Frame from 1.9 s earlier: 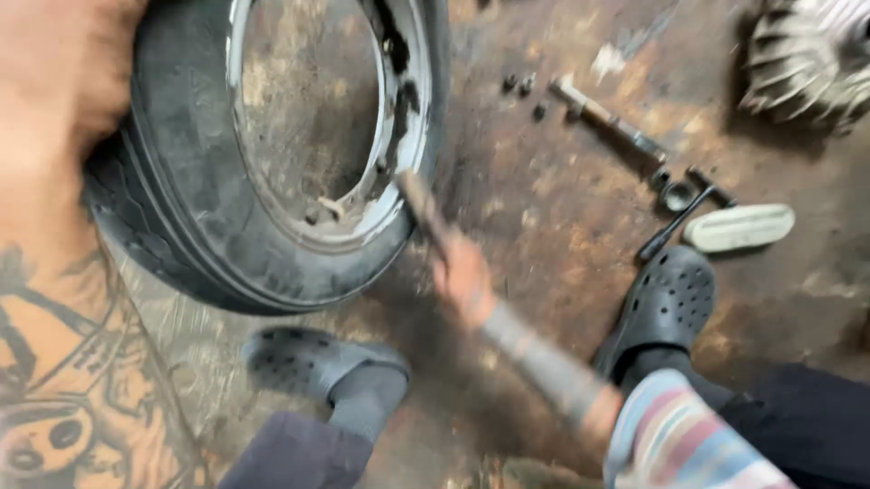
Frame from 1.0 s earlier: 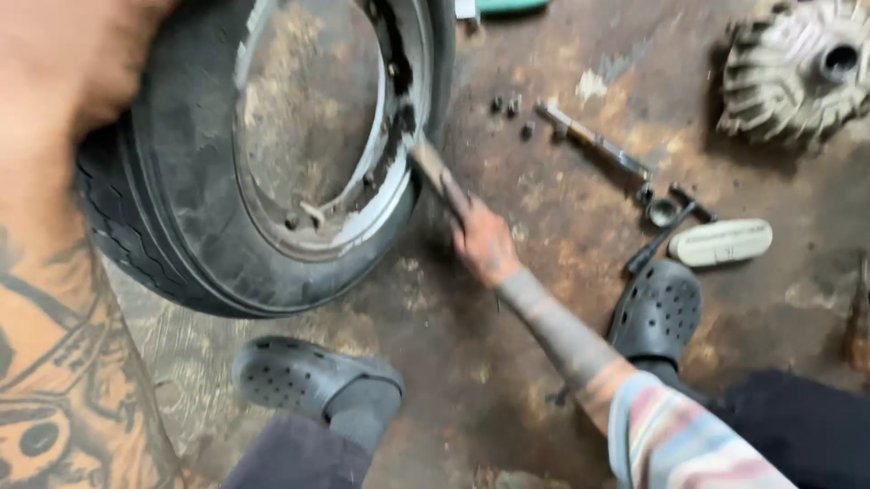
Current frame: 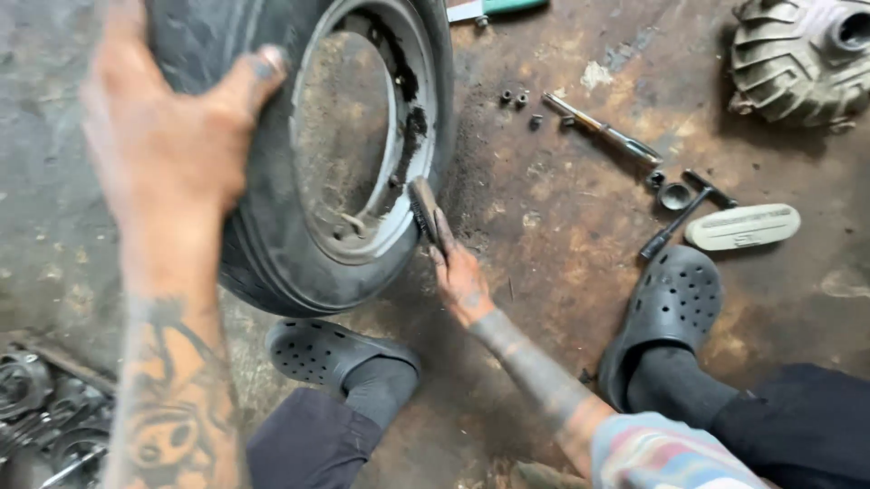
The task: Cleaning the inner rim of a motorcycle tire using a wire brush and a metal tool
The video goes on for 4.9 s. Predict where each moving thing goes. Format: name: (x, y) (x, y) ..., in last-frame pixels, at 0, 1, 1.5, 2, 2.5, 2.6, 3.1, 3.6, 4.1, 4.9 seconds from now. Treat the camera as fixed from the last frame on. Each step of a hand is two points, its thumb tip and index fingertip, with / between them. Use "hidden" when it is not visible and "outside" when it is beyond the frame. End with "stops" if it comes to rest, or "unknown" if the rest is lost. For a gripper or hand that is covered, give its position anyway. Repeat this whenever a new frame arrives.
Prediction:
black scooter tire with silver rim: (315, 122) (333, 155) (373, 146) (387, 140) (344, 140) (343, 143) (304, 157) (313, 166) (327, 194) (320, 189)
wooden-handled wire brush: (430, 221) (419, 234) (428, 217) (400, 257) (396, 250) (407, 233) (389, 257) (404, 271) (403, 276) (415, 291)
left hand: (253, 53)/outside (318, 195)/(186, 122) (389, 166)/(263, 64) (386, 162)/(273, 49) (304, 129)/(184, 14) (305, 136)/(185, 26) (264, 141)/(139, 51) (277, 188)/(132, 111) (291, 257)/(170, 199) (279, 203)/(157, 152)
right hand: (422, 258)/(422, 215) (435, 270)/(426, 227) (445, 258)/(427, 222) (417, 272)/(406, 234) (415, 268)/(405, 229) (419, 256)/(406, 219) (420, 281)/(399, 239) (423, 294)/(396, 247) (418, 307)/(405, 272) (412, 323)/(410, 287)

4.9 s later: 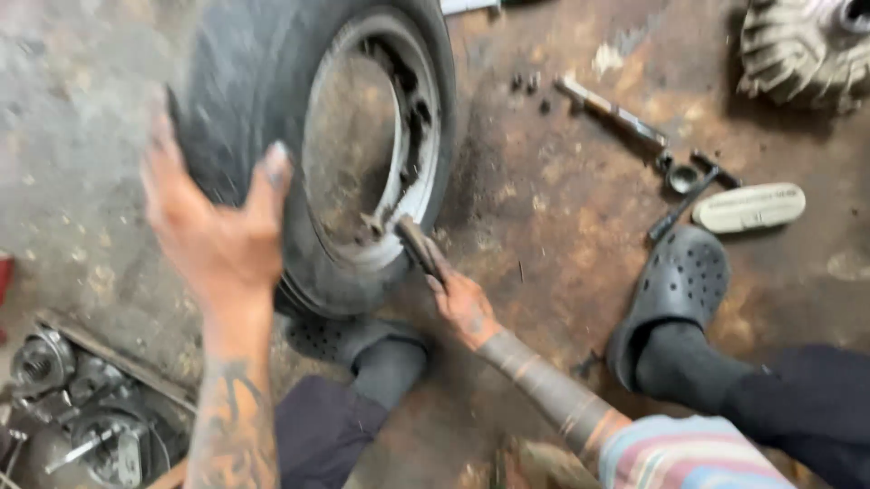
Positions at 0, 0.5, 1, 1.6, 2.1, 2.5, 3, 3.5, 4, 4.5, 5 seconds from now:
black scooter tire with silver rim: (319, 133) (324, 148) (305, 195) (328, 157) (363, 129) (379, 110) (320, 108) (291, 106) (302, 113) (292, 107) (276, 112)
wooden-handled wire brush: (424, 254) (357, 281) (494, 219) (532, 169) (556, 161) (468, 206) (409, 203) (407, 211) (409, 214) (405, 221) (427, 170)
left hand: (281, 148)/(160, 88) (273, 197)/(167, 161) (262, 180)/(149, 70) (297, 175)/(81, 96) (365, 257)/(256, 194) (389, 166)/(271, 70) (311, 170)/(188, 69) (241, 153)/(154, 82) (242, 169)/(162, 87) (243, 186)/(146, 110) (238, 165)/(130, 78)
right hand: (420, 285)/(419, 250) (370, 318)/(370, 256) (501, 253)/(503, 210) (530, 204)/(539, 163) (551, 203)/(559, 169) (481, 235)/(479, 190) (425, 234)/(416, 194) (404, 252)/(415, 210) (418, 243)/(409, 202) (427, 218)/(398, 188) (447, 206)/(431, 164)

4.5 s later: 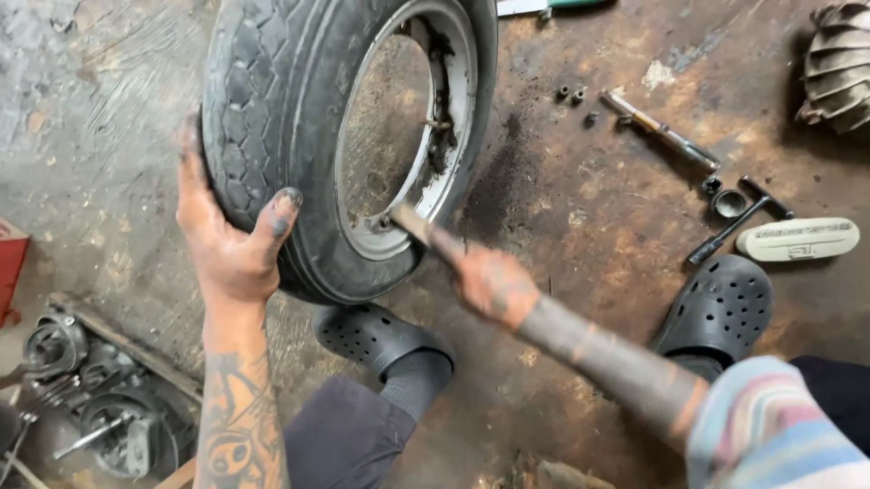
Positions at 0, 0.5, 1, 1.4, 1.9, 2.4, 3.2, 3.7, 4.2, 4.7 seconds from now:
black scooter tire with silver rim: (351, 122) (341, 129) (341, 123) (353, 121) (349, 122) (340, 127) (314, 139) (356, 150) (344, 165) (422, 169)
wooden-handled wire brush: (431, 238) (448, 189) (443, 203) (454, 198) (428, 231) (438, 212) (435, 223) (437, 226) (393, 285) (453, 243)
left hand: (294, 198)/(205, 113) (298, 178)/(201, 83) (288, 161)/(199, 64) (297, 162)/(211, 74) (307, 163)/(219, 78) (295, 157)/(204, 71) (267, 157)/(184, 60) (297, 259)/(206, 156) (286, 281)/(195, 187) (369, 291)/(286, 192)
right hand: (453, 237)/(427, 205) (469, 225)/(457, 182) (448, 232)/(439, 193) (465, 233)/(458, 190) (451, 248)/(442, 209) (457, 230)/(457, 189) (466, 234)/(455, 194) (450, 253)/(439, 211) (412, 296)/(405, 252) (455, 258)/(453, 216)

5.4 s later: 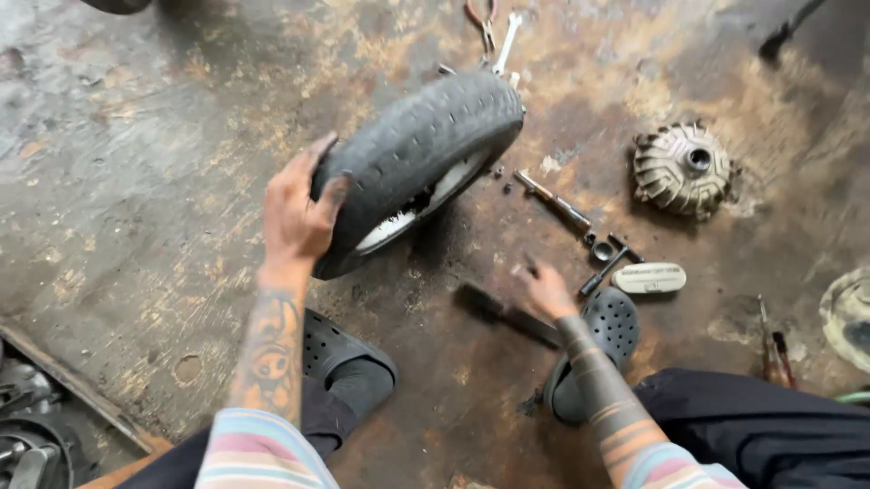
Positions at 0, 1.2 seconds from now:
black scooter tire with silver rim: (415, 170) (459, 267)
left hand: (347, 181)/(335, 136) (362, 279)/(346, 284)
right hand: (520, 270)/(527, 255) (566, 247)/(565, 244)

